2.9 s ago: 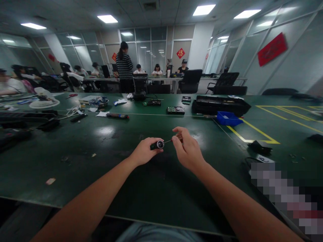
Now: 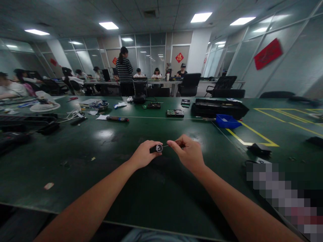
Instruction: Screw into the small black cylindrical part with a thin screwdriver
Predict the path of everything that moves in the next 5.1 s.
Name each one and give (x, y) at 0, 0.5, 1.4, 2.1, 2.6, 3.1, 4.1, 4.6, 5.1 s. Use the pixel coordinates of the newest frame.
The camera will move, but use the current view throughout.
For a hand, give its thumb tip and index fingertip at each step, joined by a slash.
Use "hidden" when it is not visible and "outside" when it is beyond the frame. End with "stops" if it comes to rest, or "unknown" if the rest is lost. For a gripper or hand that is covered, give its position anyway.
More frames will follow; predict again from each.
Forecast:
right hand: (169, 142)/(175, 146) (172, 139)/(171, 143) (183, 132)/(178, 137) (180, 134)/(176, 137) (168, 142)/(174, 147) (171, 143)/(169, 144) (180, 134)/(179, 139) (178, 135)/(176, 137) (172, 141)/(171, 139)

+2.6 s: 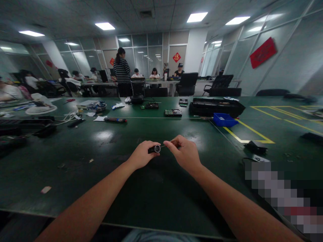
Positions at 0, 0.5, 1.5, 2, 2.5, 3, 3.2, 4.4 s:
right hand: (166, 141)/(171, 146) (168, 143)/(167, 144) (178, 133)/(176, 138) (175, 135)/(173, 137) (169, 140)/(169, 139) (171, 140)/(168, 135) (171, 139)/(167, 141) (179, 133)/(176, 137)

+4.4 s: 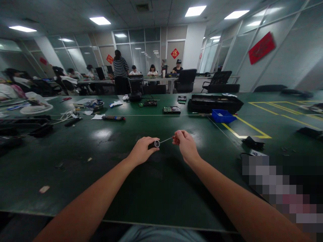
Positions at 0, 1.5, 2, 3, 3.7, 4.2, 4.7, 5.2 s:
black cylindrical part with silver rim: (154, 144) (153, 145) (153, 143) (154, 144) (154, 145) (157, 148) (161, 149) (154, 138)
left hand: (158, 149)/(160, 140) (157, 150)/(159, 141) (157, 148)/(159, 139) (157, 149)/(159, 140) (158, 150)/(160, 141) (160, 153)/(163, 145) (163, 156)/(168, 147) (162, 140)/(161, 139)
right hand: (177, 130)/(175, 134) (169, 137)/(167, 139) (173, 132)/(170, 135) (173, 132)/(171, 136) (177, 131)/(174, 134) (176, 132)/(174, 136) (177, 132)/(175, 137) (177, 128)/(176, 133)

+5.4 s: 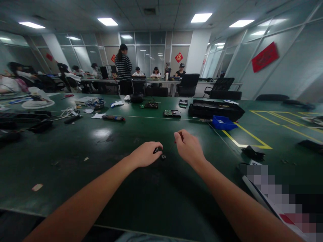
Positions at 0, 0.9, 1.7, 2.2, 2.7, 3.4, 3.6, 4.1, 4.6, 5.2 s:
thin screwdriver: (176, 142) (178, 145) (176, 146) (175, 146) (172, 144) (173, 145) (171, 146) (172, 142) (170, 142) (168, 146)
black cylindrical part with silver rim: (157, 150) (78, 140) hidden hidden hidden hidden hidden hidden hidden hidden
black cylindrical part with silver rim: hidden hidden hidden hidden (49, 127) (160, 152) (159, 155) (153, 146) stops
left hand: (163, 152)/(163, 150) (79, 132)/(82, 134) unknown
right hand: (176, 133)/(175, 138) (182, 136)/(180, 141) (180, 137)/(178, 142) (179, 137)/(177, 142) (175, 133)/(173, 139) (176, 137)/(173, 142) (174, 139)/(172, 142) (179, 137)/(176, 137) (175, 140)/(172, 138) (170, 141)/(176, 150)

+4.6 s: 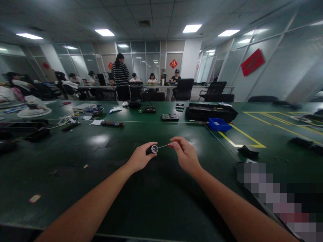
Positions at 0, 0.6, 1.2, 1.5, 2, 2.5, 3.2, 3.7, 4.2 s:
black cylindrical part with silver rim: (152, 149) (153, 151) (153, 152) (154, 152) (153, 151) (154, 152) (150, 145) (152, 158) (151, 156)
left hand: (155, 154)/(158, 143) (156, 155)/(159, 147) (156, 156)/(159, 148) (157, 157)/(160, 148) (156, 156)/(159, 147) (157, 156)/(160, 147) (154, 148)/(155, 139) (158, 160)/(161, 157) (158, 158)/(156, 156)
right hand: (174, 142)/(171, 141) (169, 144)/(175, 152) (170, 145)/(168, 140) (172, 143)/(169, 139) (172, 140)/(170, 144) (179, 137)/(176, 142) (177, 138)/(175, 143) stops

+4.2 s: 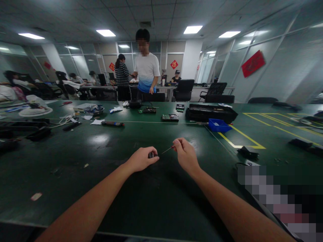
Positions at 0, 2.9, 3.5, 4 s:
right hand: (175, 140)/(173, 144) (171, 143)/(168, 148) stops

